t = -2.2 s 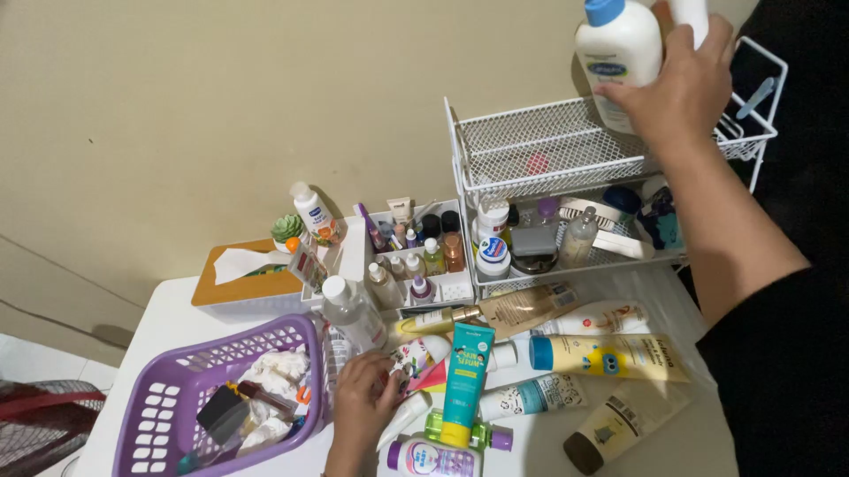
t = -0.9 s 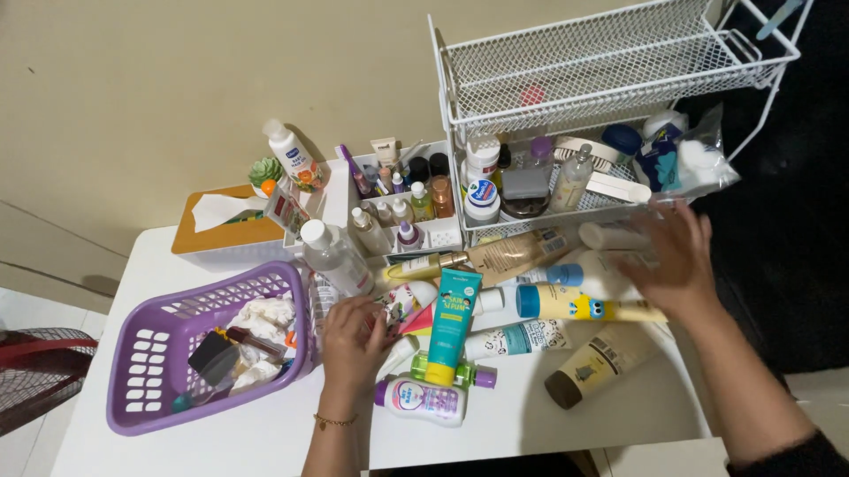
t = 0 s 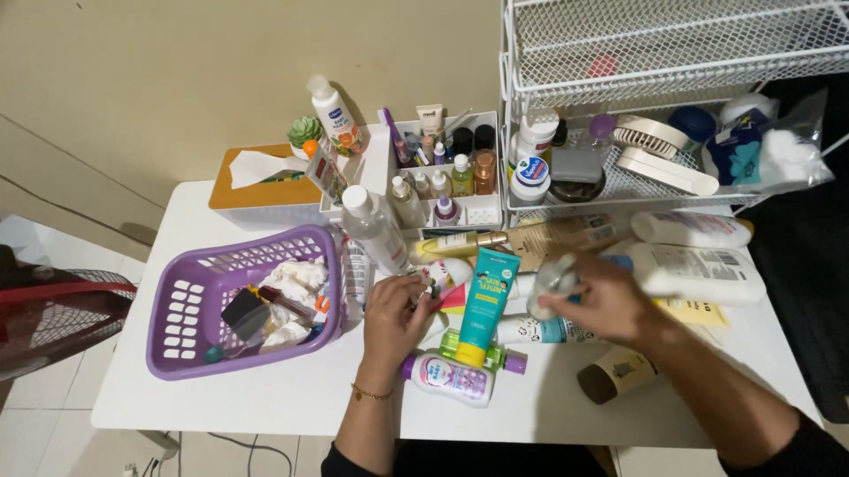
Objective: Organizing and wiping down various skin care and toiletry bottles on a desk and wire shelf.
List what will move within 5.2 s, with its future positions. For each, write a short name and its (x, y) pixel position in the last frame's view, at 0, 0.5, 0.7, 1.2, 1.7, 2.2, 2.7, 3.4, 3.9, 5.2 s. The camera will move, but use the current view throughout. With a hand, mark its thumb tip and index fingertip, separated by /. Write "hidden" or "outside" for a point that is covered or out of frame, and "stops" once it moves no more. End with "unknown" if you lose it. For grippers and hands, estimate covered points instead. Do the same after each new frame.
flat gray case: (576, 164) (576, 164) (569, 165) (564, 176) (448, 259) (418, 260) stops
round dark brown jar: (577, 189) (577, 189) (571, 189) (577, 196) (521, 234) (469, 268) stops
small white jar with blue label: (531, 176) (531, 176) (531, 176) (531, 176) (531, 176) (531, 170) (531, 178) (581, 260) stops
white cream jar: (529, 193) (529, 193) (529, 193) (529, 193) (529, 193) (527, 194) (526, 194) (531, 233) stops
white pill bottle: (536, 133) (536, 133) (536, 133) (536, 133) (536, 133) (536, 133) (536, 133) (536, 133) (572, 191) (569, 233)
left hand: (427, 296)/(422, 289) (428, 299)/(425, 291) (429, 299)/(425, 291) (426, 297)/(423, 291) (440, 308)/(427, 273) (435, 304)/(428, 283) (433, 301)/(428, 285) (433, 300)/(429, 286) (435, 300)/(429, 289) (423, 298)/(416, 279)
right hand: (548, 298)/(548, 265) (569, 247)/(566, 209) (554, 200)/(577, 143) (550, 208)/(565, 154) (460, 296)/(437, 252) (514, 189)/(534, 156) (519, 190)/(531, 161) (536, 161)/(550, 131) (565, 209)/(562, 174) (513, 190)/(513, 180)

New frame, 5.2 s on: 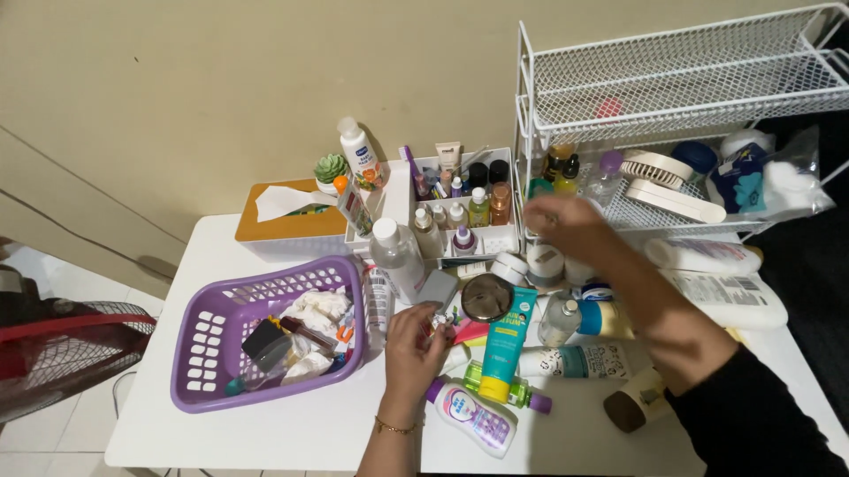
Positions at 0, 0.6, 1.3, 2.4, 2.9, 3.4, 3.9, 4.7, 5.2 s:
frosted bottle with white cap: hidden (543, 160) (543, 232) (454, 269) stops
yellow oil bottle with black cap: (566, 175) (566, 175) (566, 175) (582, 179) (505, 246) (511, 243) stops
yellow bottle with green cap: (540, 193) (540, 193) (540, 193) (540, 193) (540, 193) (540, 197) (548, 248) (489, 264) (489, 264)
amber bottle with black label: (557, 159) (557, 159) (557, 159) (557, 159) (557, 159) (557, 159) (557, 159) (557, 182) (631, 258)
right hand: (527, 224)/(526, 214) (534, 173)/(545, 173) (558, 230)/(593, 205) (583, 174)/(593, 162) (501, 242)/(501, 232) (533, 207)/(543, 179) (563, 262)/(545, 226) (552, 178)/(555, 174) (664, 211)/(655, 217)

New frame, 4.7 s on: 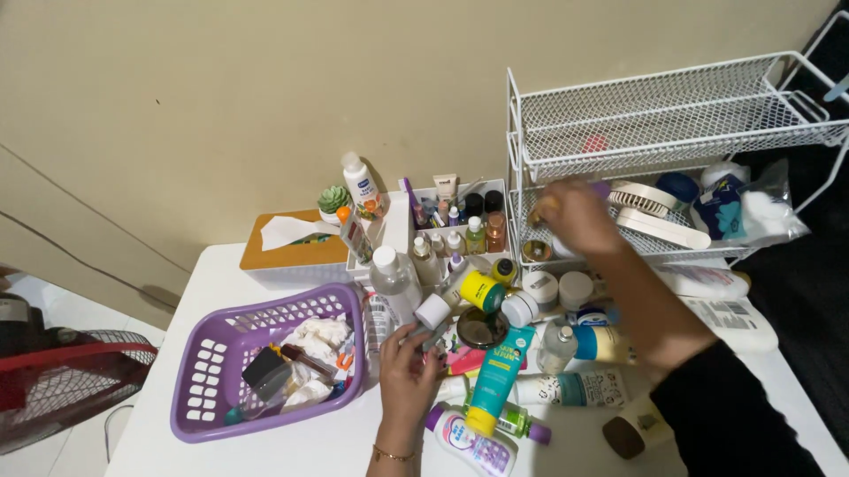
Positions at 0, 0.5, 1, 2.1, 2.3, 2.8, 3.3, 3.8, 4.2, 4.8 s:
amber bottle with black label: (543, 212) (615, 283) (591, 304) stops
wide jar with flat white lid: (573, 242) (573, 242) (563, 235) (468, 357) (457, 366) (449, 382) (424, 447) stops
small gold-lidded jar: (536, 250) (536, 250) (536, 250) (536, 250) (536, 250) (530, 250) (498, 351) (445, 387) stops
white baby bottle with purple cap: (471, 444) (471, 444) (471, 444) (471, 444) (471, 444) (471, 444) (471, 444) outside outside (576, 399)
left hand: (433, 350)/(428, 336) (434, 349)/(429, 336) (432, 347)/(427, 334) (475, 388)/(453, 339) (477, 388)/(454, 338) (456, 375)/(440, 338) (416, 356)/(416, 339) (401, 351)/(408, 343) (403, 348)/(407, 342) (422, 357)/(423, 352)
right hand: (539, 208)/(542, 203) (647, 238)/(639, 244) (546, 250)/(573, 234) (522, 297)/(511, 276) (571, 234)/(575, 217) (523, 261)/(534, 237) (494, 364)/(486, 333) outside outside (580, 426)/(554, 396)

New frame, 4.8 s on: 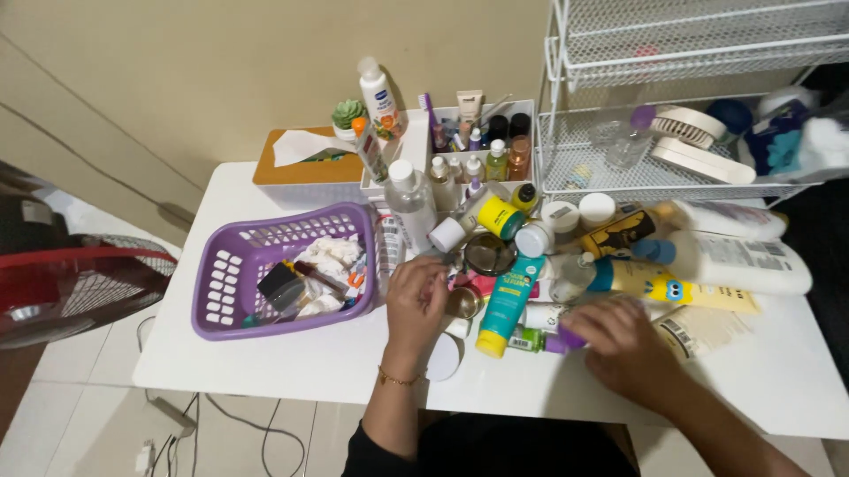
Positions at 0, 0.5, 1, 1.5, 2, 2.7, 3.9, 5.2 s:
white baby bottle with purple cap: (593, 329) (626, 313) stops
clear bottle with purple cap: (631, 136) (631, 136) (626, 153) (455, 264) (384, 275) (388, 265) (387, 254) (387, 254)
clear bottle with pink cap: (620, 106) (620, 106) (620, 106) (620, 106) (620, 106) (620, 106) (581, 204) (338, 192)
cream handheld folding fan: (695, 144) (695, 144) (695, 144) (695, 144) (695, 144) (695, 144) (695, 144) (670, 131)
left hand: (442, 276)/(443, 272) (456, 270)/(455, 263) (445, 272)/(444, 265) (386, 272)/(376, 261) (378, 293)/(374, 282) (392, 279)/(373, 261) (487, 275)/(452, 224) (343, 184)/(310, 171)
right hand: (593, 353)/(571, 324) (635, 282)/(639, 238) (622, 158)/(629, 135) (475, 275)/(462, 246) (399, 272)/(381, 262) (438, 272)/(405, 241) (588, 233)/(596, 194) (674, 147)/(696, 118)

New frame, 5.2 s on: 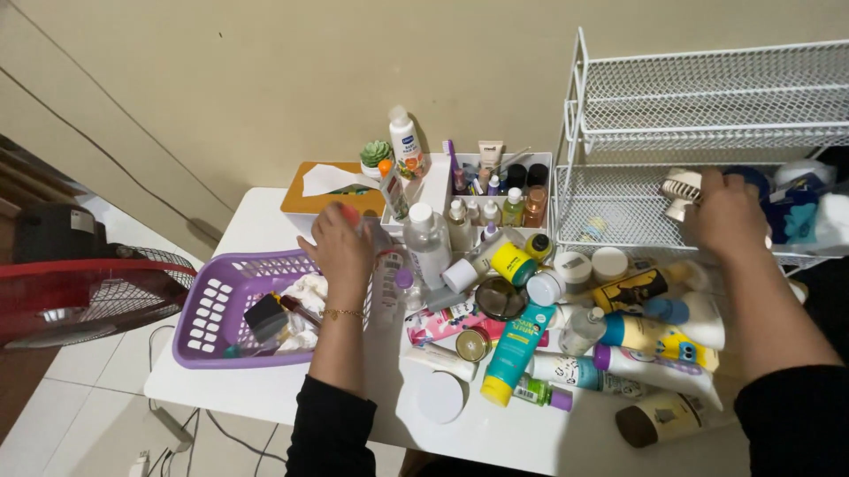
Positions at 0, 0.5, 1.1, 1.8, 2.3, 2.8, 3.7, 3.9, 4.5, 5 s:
yellow bottle with green cap: (513, 264) (513, 264) (513, 264) (513, 264) (513, 264) (513, 264) (513, 264) (513, 264) (510, 256) (483, 234)
cream handheld folding fan: (685, 193) (650, 219) (386, 376) (385, 325) stops
white tissue: (333, 179) (333, 179) (333, 179) (333, 179) (325, 183) (335, 165) (560, 267) (588, 279) (666, 268) (701, 285)
left hand: (367, 221)/(338, 207) (428, 273)/(383, 224) (395, 420)/(368, 403) (391, 404)/(354, 375) (366, 202)/(365, 191) (321, 136)/(280, 121) (527, 251)/(541, 228) (550, 263)/(569, 237) (527, 274)/(500, 231) (494, 247)/(474, 209)
right hand: (688, 209)/(711, 184) (661, 252)/(677, 215) (490, 404)/(481, 340) (521, 414)/(520, 377) (613, 413)/(614, 380) (629, 392)/(625, 377) (550, 338)/(570, 284) (588, 321)/(585, 291) (682, 267)/(696, 255) (717, 287)/(733, 282)

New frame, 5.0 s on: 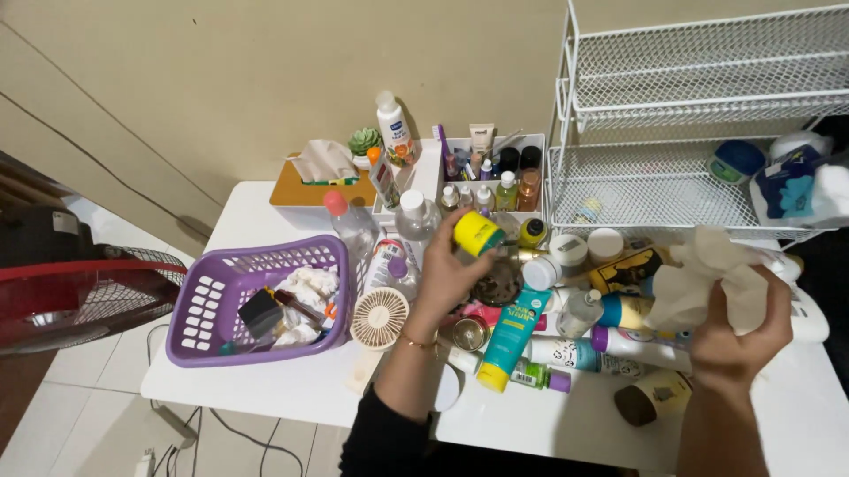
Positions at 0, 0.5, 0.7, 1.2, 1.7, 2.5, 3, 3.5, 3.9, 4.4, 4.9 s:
yellow bottle with green cap: (478, 235) (513, 258) (508, 259) (508, 259) hidden hidden hidden hidden hidden hidden hidden
white tissue: (706, 281) (695, 296) (698, 298) (698, 303) (520, 323) (530, 264) (608, 203) (510, 260) (624, 185) (624, 165) (553, 244)
large clear bottle with white cap: (417, 225) (417, 225) (417, 225) (421, 221) (504, 260) (474, 246) (550, 238) (512, 214) (559, 240) (568, 252) (495, 234)
left hand: (490, 248)/(468, 208) (512, 281)/(513, 235) (473, 236)/(437, 202) (454, 230)/(385, 197) (469, 270)/(525, 227) (416, 245)/(474, 192) (505, 206)/(559, 201) (461, 213)/(535, 199) (526, 234)/(564, 196) (532, 247)/(565, 205) (434, 213)/(495, 184)
right hand: (722, 284)/(739, 278) (714, 297)/(734, 289) (713, 302)/(731, 291) (711, 301)/(728, 293) (502, 381)/(516, 342) (493, 321)/(519, 258) (566, 266)/(600, 224) (496, 298)/(508, 262) (585, 236)/(600, 205) (624, 221)/(618, 185) (533, 305)/(552, 255)

